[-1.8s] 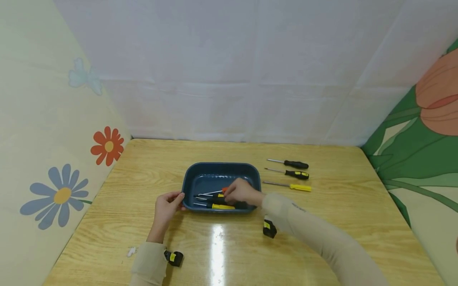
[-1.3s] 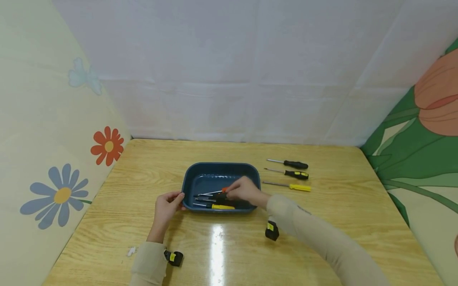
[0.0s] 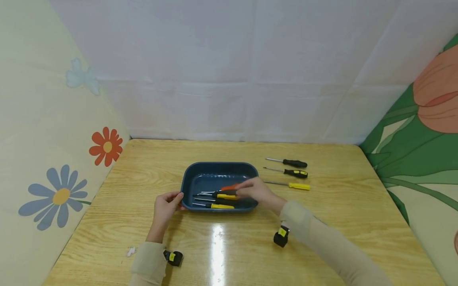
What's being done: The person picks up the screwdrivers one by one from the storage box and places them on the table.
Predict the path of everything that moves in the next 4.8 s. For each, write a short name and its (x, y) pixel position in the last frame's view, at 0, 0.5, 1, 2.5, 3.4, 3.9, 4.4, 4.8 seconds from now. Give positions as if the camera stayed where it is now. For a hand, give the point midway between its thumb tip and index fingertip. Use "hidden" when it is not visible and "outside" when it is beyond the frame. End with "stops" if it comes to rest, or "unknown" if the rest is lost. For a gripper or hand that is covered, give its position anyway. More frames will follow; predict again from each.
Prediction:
small black screwdriver: (226, 193) (233, 192) (243, 188) (285, 194) (287, 195) (286, 195) stops
right hand: (237, 193) (246, 191) (261, 188) (301, 195) stops

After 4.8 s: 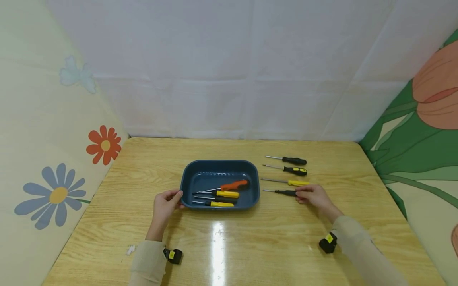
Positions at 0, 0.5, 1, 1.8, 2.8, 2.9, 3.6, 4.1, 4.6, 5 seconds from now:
right hand: (300, 192) (301, 190) (297, 184) (282, 180) (259, 176) (257, 176) (250, 176) (243, 175) (242, 178) (242, 181)

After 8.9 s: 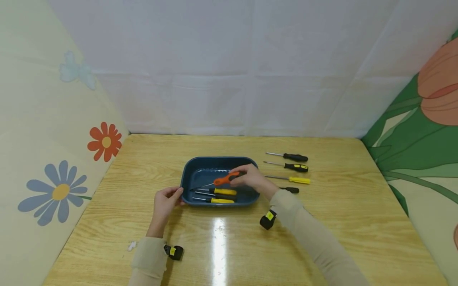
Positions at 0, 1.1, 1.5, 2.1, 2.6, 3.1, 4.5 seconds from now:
large orange-handled screwdriver: (219, 181) (228, 175) (235, 173) (250, 170) (272, 168) (287, 167) (322, 163)
right hand: (231, 180) (244, 173) (253, 171) (267, 169) (291, 168) (307, 168) (346, 165)

